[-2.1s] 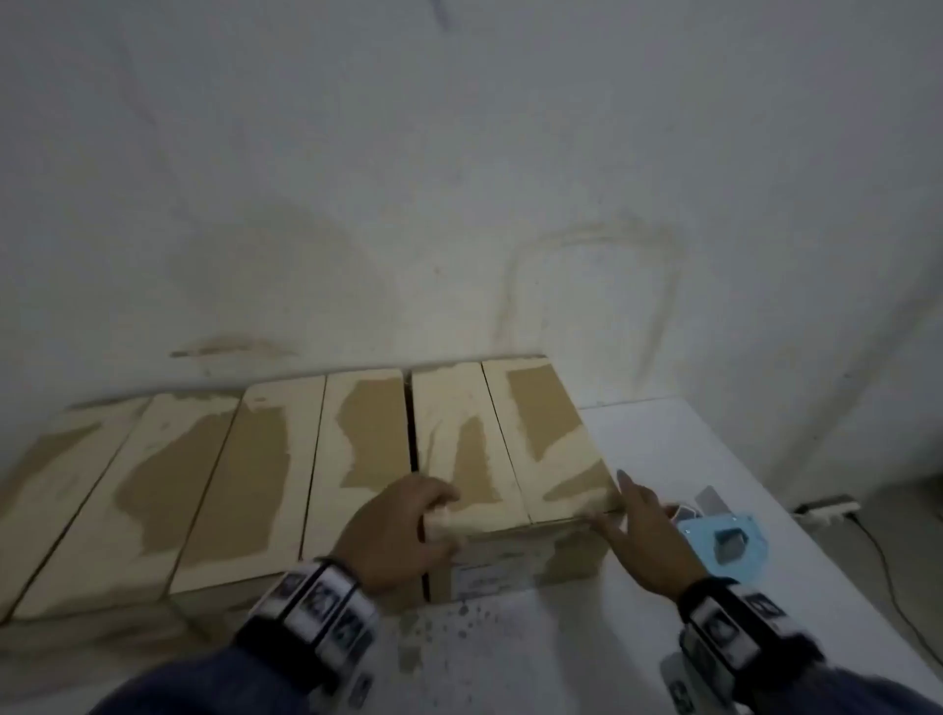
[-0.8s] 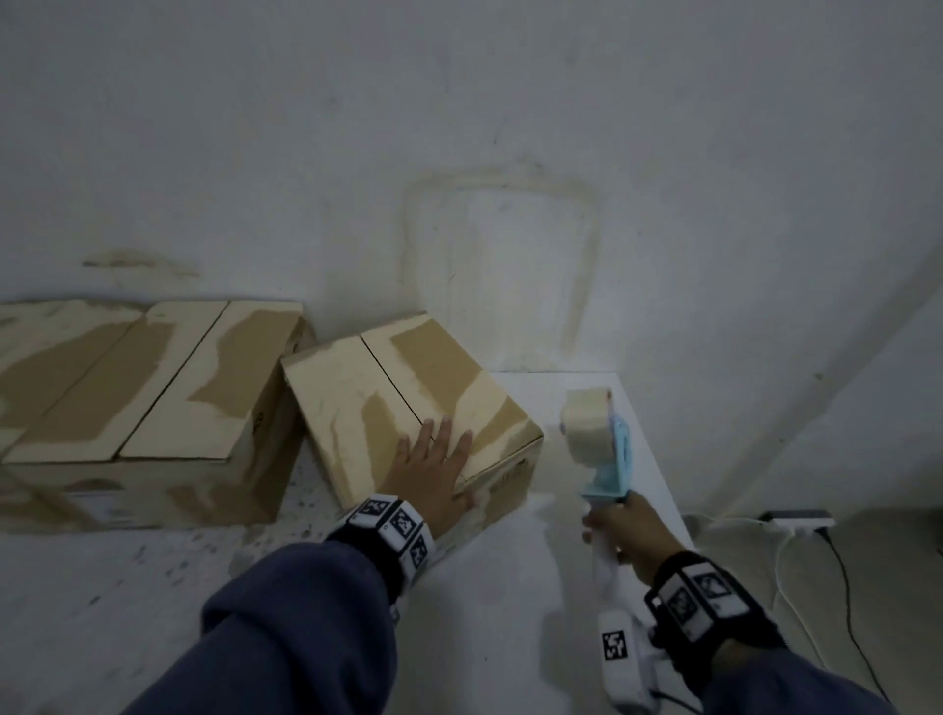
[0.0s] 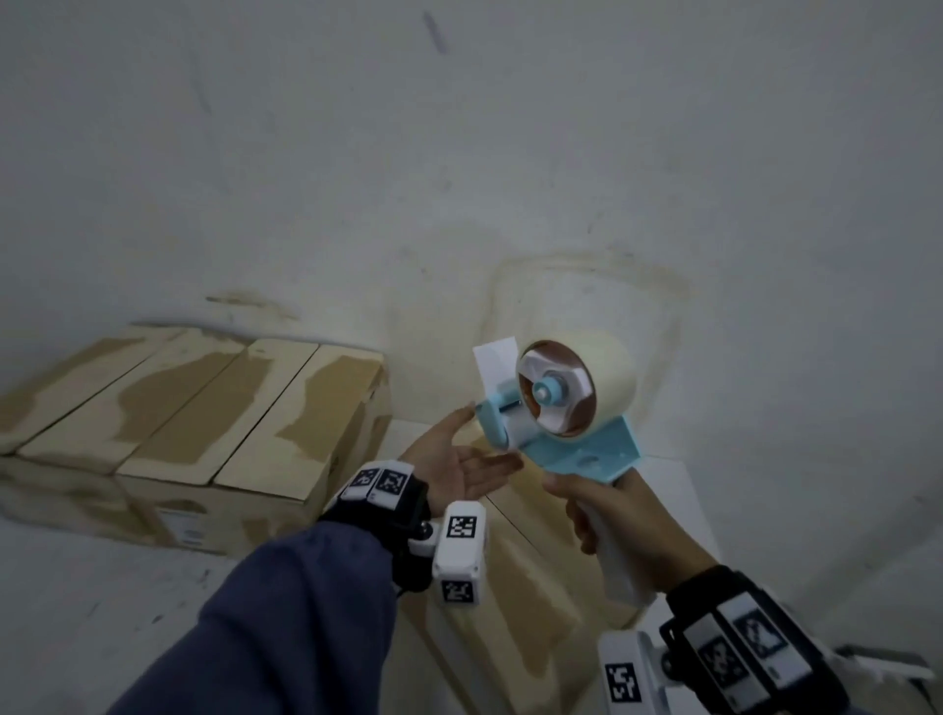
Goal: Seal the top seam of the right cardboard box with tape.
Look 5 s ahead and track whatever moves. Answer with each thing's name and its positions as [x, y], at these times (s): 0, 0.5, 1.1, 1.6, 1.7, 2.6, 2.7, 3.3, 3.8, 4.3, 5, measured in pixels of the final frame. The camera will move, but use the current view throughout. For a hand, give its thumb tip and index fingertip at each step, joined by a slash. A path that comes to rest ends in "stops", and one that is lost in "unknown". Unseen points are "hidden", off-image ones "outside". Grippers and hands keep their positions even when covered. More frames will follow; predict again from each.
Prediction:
cardboard box with torn patches: [523, 575] [523, 575] [523, 575] [523, 575] [510, 566] [508, 575] [503, 575] [459, 496] [489, 517] [491, 514] [503, 515]
blue tape dispenser with tape roll: [567, 413] [513, 420] [513, 446] [510, 451] [507, 452] [592, 556] [588, 557] [546, 495] [623, 561] [629, 553] [686, 613]
left hand: [480, 410]/[510, 463] [445, 421]/[453, 406] [421, 437]/[426, 426] [432, 434]/[418, 445] [441, 438]/[439, 422] [461, 482]/[451, 439] [471, 483]/[457, 433] [570, 601]/[483, 509] [570, 606]/[506, 505] [571, 610]/[567, 510] [556, 599]/[553, 507]
right hand: [544, 483]/[561, 483] [502, 488]/[507, 487] [509, 505]/[533, 527] [506, 519]/[524, 528] [506, 521]/[527, 530] [599, 631]/[605, 630] [591, 630]/[597, 632] [555, 562]/[561, 568] [643, 657]/[651, 656] [643, 653]/[645, 635] outside/[708, 703]

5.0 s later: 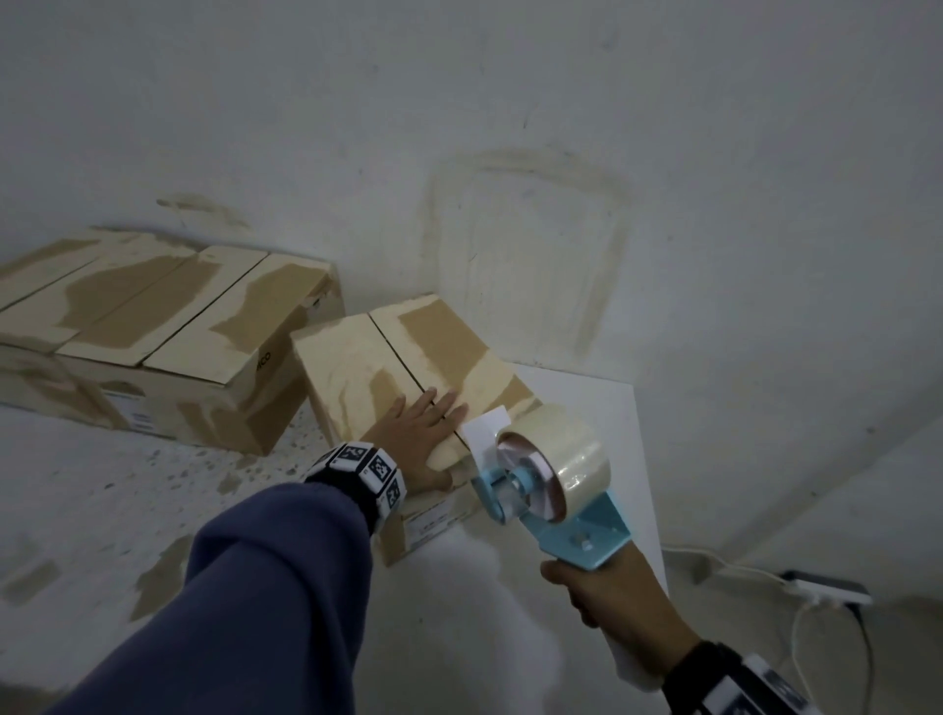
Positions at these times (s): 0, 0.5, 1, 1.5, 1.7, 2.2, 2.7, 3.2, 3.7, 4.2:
cardboard box with torn patches: [410, 405] [413, 403] [416, 398] [419, 400] [447, 422] [446, 440] [402, 429] stops
blue tape dispenser with tape roll: [548, 486] [551, 496] [541, 489] [589, 430] [574, 407] [508, 355] [439, 358] [418, 384] [432, 434] [439, 444]
left hand: [453, 481]/[464, 404] [477, 451]/[461, 399] [478, 455]/[462, 396] [503, 456]/[466, 400] [494, 506]/[486, 430] [406, 443]/[431, 403] [361, 333]/[402, 377] [365, 384]/[373, 385] [301, 373]/[312, 378] [306, 374]/[313, 382]
right hand: [546, 576]/[553, 560] [547, 585]/[554, 570] [527, 575]/[541, 566] [571, 509]/[594, 509] [560, 490]/[578, 487] [498, 446]/[513, 439] [425, 442]/[440, 434] [413, 461]/[425, 447] [418, 498]/[430, 487] [422, 507]/[431, 493]

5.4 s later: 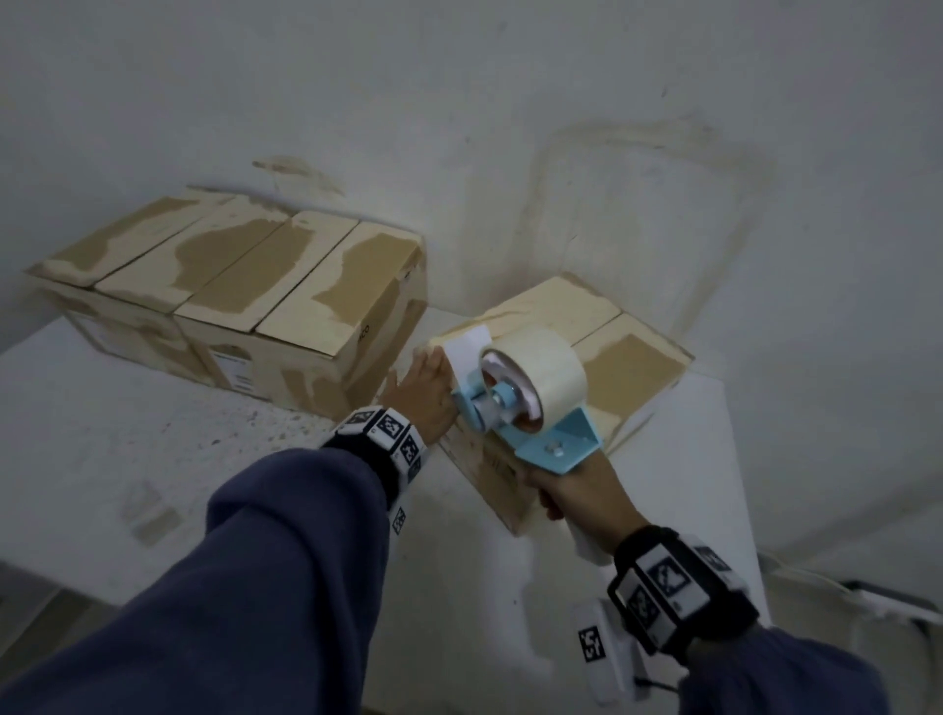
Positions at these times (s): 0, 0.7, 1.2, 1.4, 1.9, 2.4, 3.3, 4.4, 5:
cardboard box with torn patches: [560, 376] [562, 389] [561, 393] [559, 393] [561, 388] [556, 384] [557, 396] [572, 415] [572, 415]
blue tape dispenser with tape roll: [526, 404] [612, 493] [643, 528] [638, 530] [634, 528] [627, 522] [680, 502] [743, 364] [715, 374]
left hand: [455, 395]/[447, 356] [522, 437]/[504, 376] [537, 466]/[513, 399] [542, 469]/[514, 398] [544, 479]/[528, 432] [541, 487]/[528, 462] [500, 475]/[501, 430] [647, 347]/[653, 349] [634, 297]/[629, 292]
right hand: [524, 478]/[536, 468] [621, 585]/[626, 568] [656, 620]/[662, 607] [653, 627]/[653, 610] [649, 623]/[643, 598] [633, 611]/[635, 594] [667, 580]/[692, 576] [694, 430]/[716, 431] [659, 420]/[675, 414]

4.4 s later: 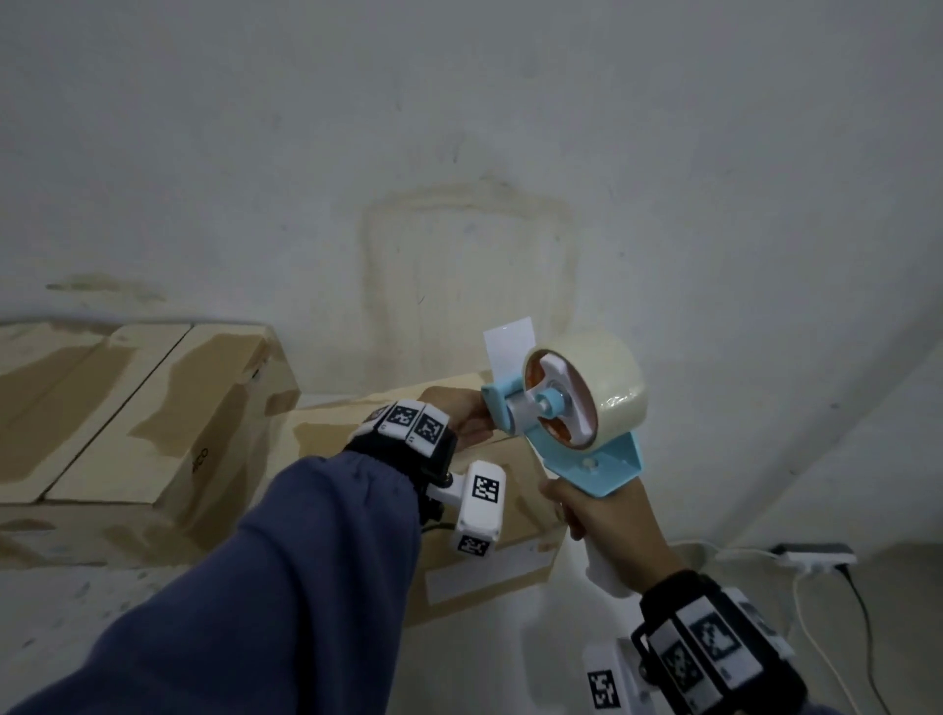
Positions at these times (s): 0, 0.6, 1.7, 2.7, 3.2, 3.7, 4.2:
cardboard box with torn patches: [442, 494] [442, 494] [442, 494] [463, 486] [409, 484] [397, 480] [398, 478]
blue tape dispenser with tape roll: [575, 413] [557, 413] [540, 393] [614, 504] [617, 501] [627, 494] [633, 525]
left hand: [496, 406]/[499, 410] [487, 349]/[481, 346] [476, 362]/[471, 364] [514, 420]/[483, 367] [552, 550]/[541, 440] [542, 500]/[537, 432] [536, 490]/[558, 452]
right hand: [547, 491]/[564, 491] [520, 484]/[533, 474] [515, 459]/[520, 449] [603, 597]/[609, 591] [606, 595]/[615, 592] [620, 586]/[628, 581] [619, 619]/[631, 615]

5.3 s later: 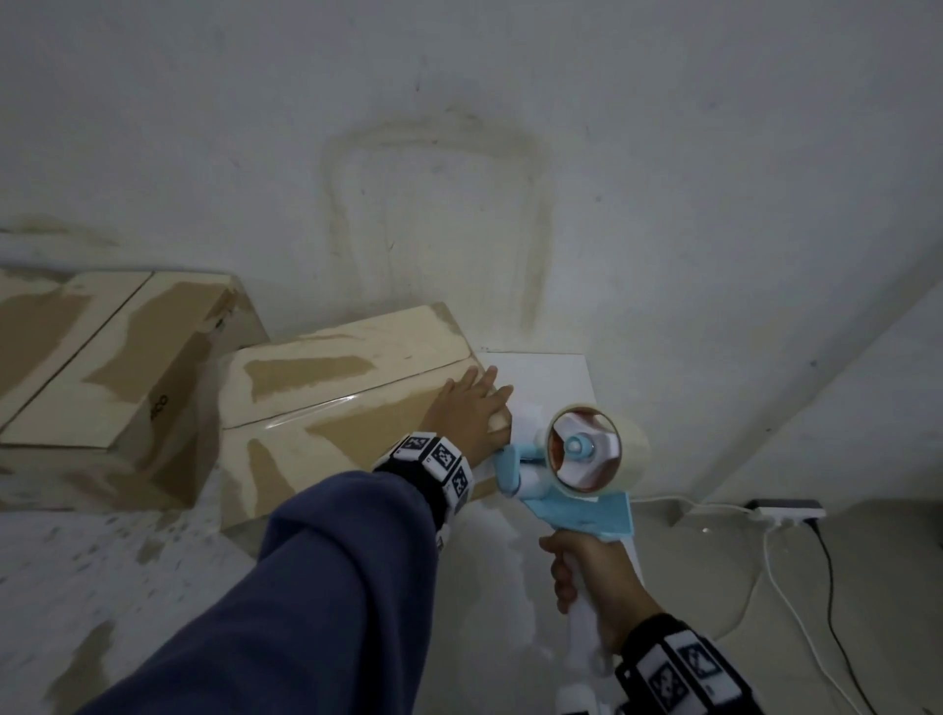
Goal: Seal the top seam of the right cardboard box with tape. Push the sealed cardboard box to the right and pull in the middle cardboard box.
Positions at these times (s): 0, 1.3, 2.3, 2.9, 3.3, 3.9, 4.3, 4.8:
cardboard box with torn patches: [354, 420] [375, 421] [340, 428] [328, 443] [335, 428] [357, 403] stops
blue tape dispenser with tape roll: [578, 467] [468, 618] stops
left hand: [507, 429]/[510, 381] [459, 479]/[460, 407] [259, 456]/[240, 418] [267, 428]/[265, 402] [268, 431]/[277, 378] [295, 332]/[287, 347] [295, 321]/[286, 310] [296, 321]/[305, 326]
right hand: [546, 558]/[562, 553] [536, 634]/[487, 598] [485, 438]/[507, 405] [510, 447]/[499, 429] [510, 430]/[501, 420] [502, 342]/[498, 340] [503, 331]/[504, 329] [504, 333]/[492, 338]

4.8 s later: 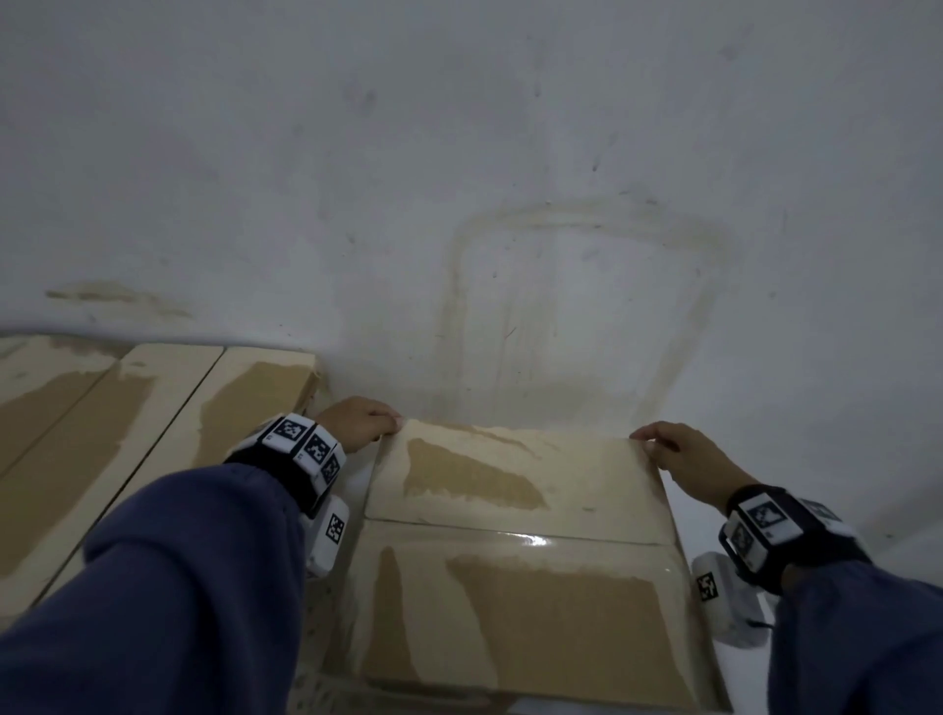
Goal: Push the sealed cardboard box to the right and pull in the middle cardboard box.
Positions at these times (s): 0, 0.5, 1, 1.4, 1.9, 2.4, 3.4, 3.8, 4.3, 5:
cardboard box with torn patches: [520, 563] [519, 564] [521, 566] [518, 566] [519, 586] [511, 526] [510, 555] [510, 554] [511, 552] [521, 568]
left hand: [398, 420]/[401, 420] [397, 420]/[392, 436] [409, 451]/[401, 444] [401, 453]/[401, 445] [420, 536]/[400, 483] [404, 480]/[379, 463] [367, 608]/[351, 564] [340, 620]/[348, 592] [327, 611]/[331, 619] [350, 596]/[351, 625]
right hand: [648, 445]/[634, 451] [650, 448]/[637, 459] [651, 469]/[631, 470] [651, 467]/[632, 479] [660, 541]/[644, 506] [623, 484]/[631, 466] [682, 612]/[661, 576] [685, 635]/[663, 594] [697, 637]/[686, 612] [728, 645]/[698, 630]

